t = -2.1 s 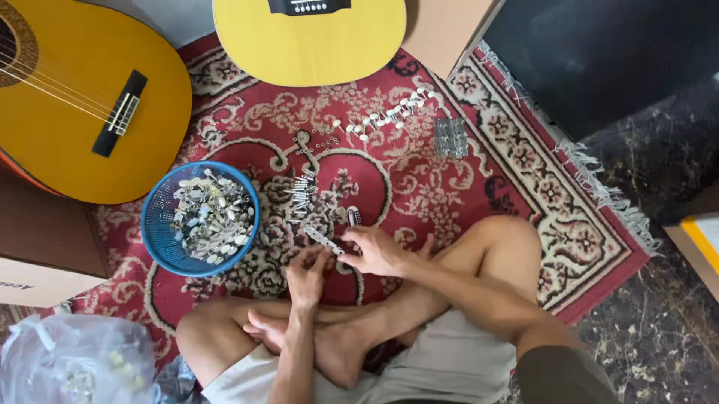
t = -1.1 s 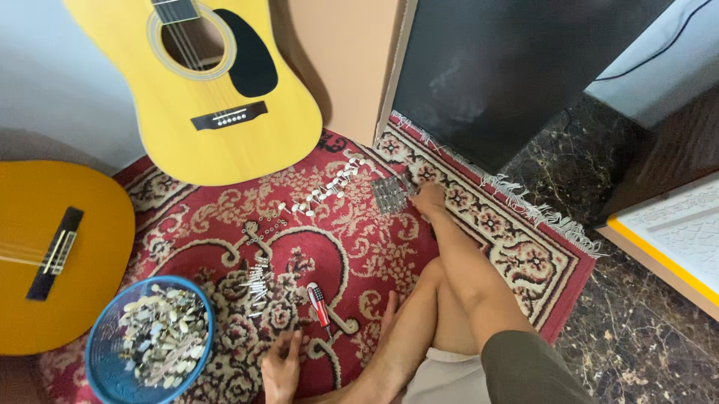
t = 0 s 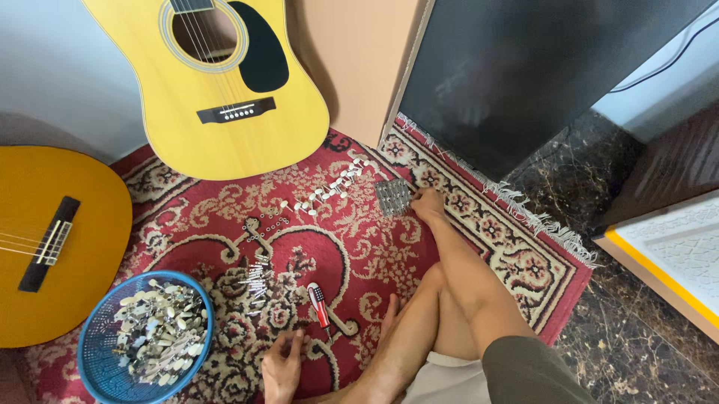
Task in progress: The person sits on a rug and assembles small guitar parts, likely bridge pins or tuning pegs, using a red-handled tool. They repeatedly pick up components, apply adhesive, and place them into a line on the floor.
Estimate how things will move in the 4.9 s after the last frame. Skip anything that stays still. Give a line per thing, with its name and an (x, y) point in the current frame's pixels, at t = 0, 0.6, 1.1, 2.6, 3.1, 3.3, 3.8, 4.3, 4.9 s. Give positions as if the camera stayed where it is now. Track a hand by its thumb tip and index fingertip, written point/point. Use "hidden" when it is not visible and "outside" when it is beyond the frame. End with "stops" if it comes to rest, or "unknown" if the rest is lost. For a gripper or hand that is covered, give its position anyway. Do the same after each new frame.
three-peg guitar tuner assembly: hidden hidden hidden hidden hidden hidden (136, 323) (102, 347) (196, 344)
left hand: (299, 332)/(305, 337) (297, 332)/(303, 335) (296, 332)/(303, 336) (223, 341)/(222, 345) (134, 308)/(158, 326) (129, 317)/(144, 325) (139, 305)/(147, 316) (109, 346)/(113, 348) (178, 335)/(192, 330)
right hand: (418, 204)/(413, 203) (416, 201)/(410, 199) (419, 212)/(409, 202) (350, 280)/(343, 277) (352, 274)/(349, 270) (351, 276)/(350, 273) (352, 281)/(350, 278) stops

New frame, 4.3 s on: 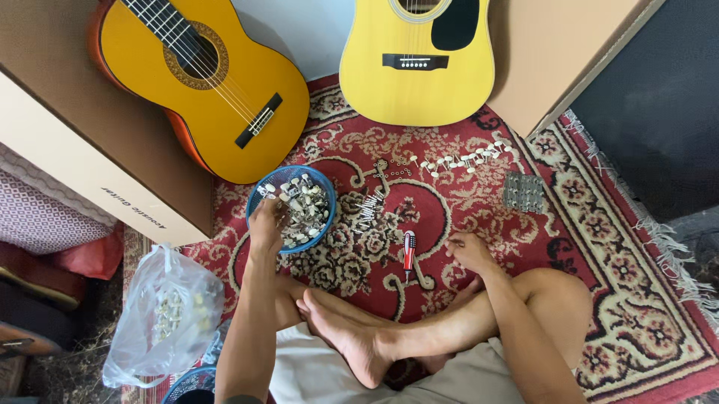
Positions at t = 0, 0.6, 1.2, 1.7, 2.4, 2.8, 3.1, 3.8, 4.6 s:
red-handled screwdriver: (409, 252) (409, 252) (409, 252) (409, 255) (434, 247) (413, 265) (409, 269) (416, 262) (426, 270)
three-peg guitar tuner assembly: (273, 196) (336, 213) (364, 269) (361, 276) (362, 257) (374, 257) (376, 257) (380, 258) (388, 251)
left hand: (277, 198)/(278, 201) (328, 201)/(337, 202) (364, 244)/(364, 243) (351, 258)/(368, 262) (356, 234)/(367, 236) (373, 240)/(376, 241) (373, 242)/(375, 245) (373, 243)/(382, 240) (394, 239)/(399, 249)
right hand: (447, 244)/(445, 244) (447, 244)/(445, 244) (436, 255)/(434, 249) (403, 246)/(410, 229) (434, 244)/(433, 238) (416, 266)/(408, 249) (408, 267)/(400, 250) (413, 272)/(408, 250) (407, 266)/(408, 270)

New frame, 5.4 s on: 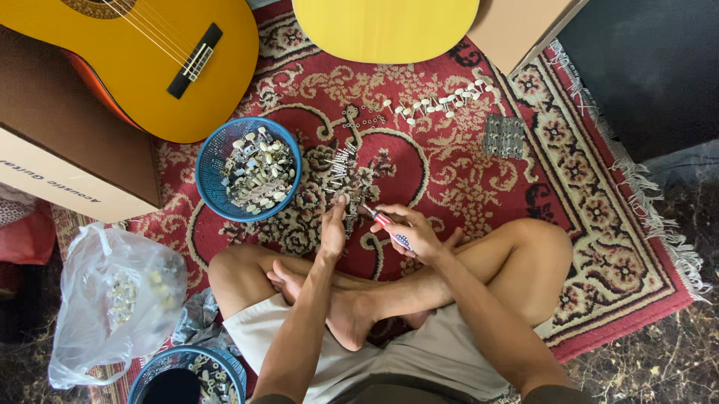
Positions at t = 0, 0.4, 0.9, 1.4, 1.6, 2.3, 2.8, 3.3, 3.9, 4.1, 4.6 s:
left hand: (351, 185)/(349, 194) (352, 197)/(360, 193) (355, 196)/(369, 197) (357, 202)/(366, 226) (357, 205)/(365, 230) (360, 208)/(356, 236) (366, 219)/(374, 209) stops
right hand: (386, 228)/(375, 209) (385, 228)/(374, 211) (386, 229)/(375, 212) (385, 226)/(375, 212) (383, 226)/(374, 212) (383, 234)/(370, 219) (394, 230)/(387, 222) (391, 226)/(392, 238) (391, 224)/(395, 230) stops

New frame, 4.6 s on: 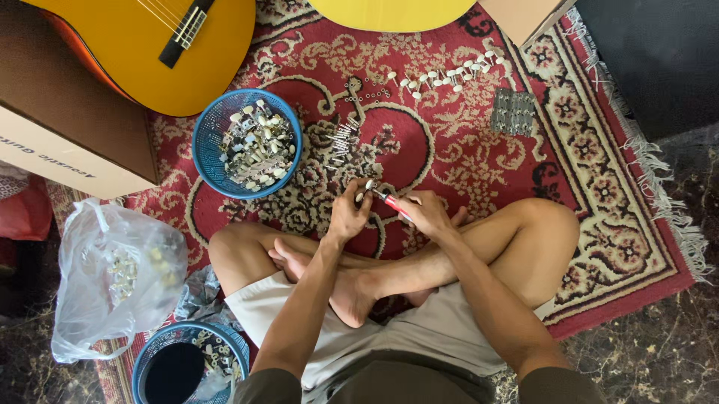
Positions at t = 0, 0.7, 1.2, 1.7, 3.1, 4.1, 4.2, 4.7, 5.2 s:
red-handled screwdriver: (397, 205) (393, 189) (380, 181) (370, 177) stops
left hand: (372, 194)/(373, 184) (378, 195)/(382, 195) (375, 196)/(378, 192) (370, 191)/(373, 186) stops
right hand: (397, 204)/(401, 211) (391, 193)/(401, 167) (380, 183)/(382, 166) (371, 184)/(372, 165) (372, 183)/(372, 171) (377, 176)/(371, 164) (374, 181)/(373, 167) stops

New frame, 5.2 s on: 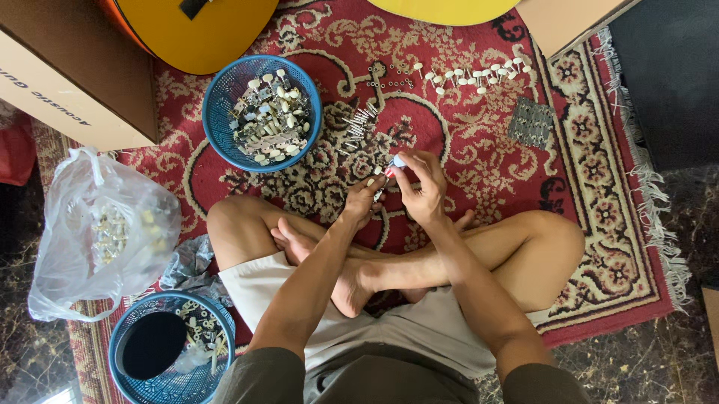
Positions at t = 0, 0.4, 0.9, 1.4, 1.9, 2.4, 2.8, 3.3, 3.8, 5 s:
red-handled screwdriver: (393, 167) (396, 166) (394, 166) (393, 168) (392, 170) (393, 167) (393, 169) (394, 168) (396, 168) (410, 189)
right hand: (394, 168)/(398, 154) (399, 167)/(402, 154) (397, 166)/(401, 153) (395, 168)/(399, 157) (394, 170)/(399, 158) (395, 169)/(400, 152) (396, 169)/(400, 156) (393, 171)/(401, 156) (399, 167)/(403, 154) (404, 182)/(409, 167)

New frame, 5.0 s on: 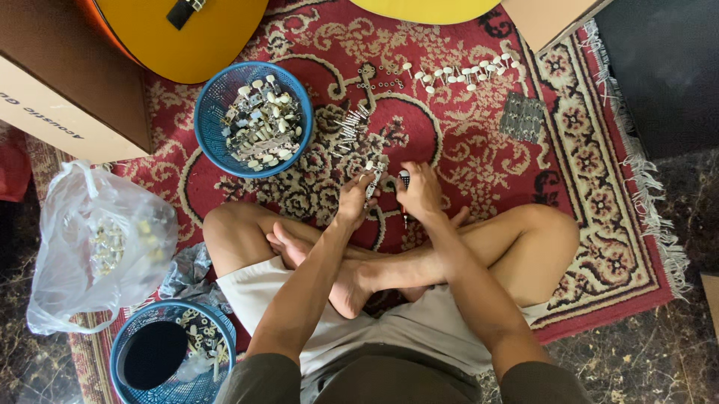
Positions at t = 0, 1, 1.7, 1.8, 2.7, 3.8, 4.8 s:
red-handled screwdriver: (404, 189) (405, 222) (405, 222) (405, 222) hidden (404, 166) (388, 170)
three-peg guitar tuner assembly: (374, 177) (384, 175) (380, 173) (380, 172) (381, 172) (361, 170) (362, 172)
right hand: (398, 182)/(403, 167) (390, 174)/(393, 173) (385, 173)/(390, 170) (384, 174)/(389, 170) (390, 173)/(395, 171) (404, 169)/(416, 156) (389, 176)/(393, 159)

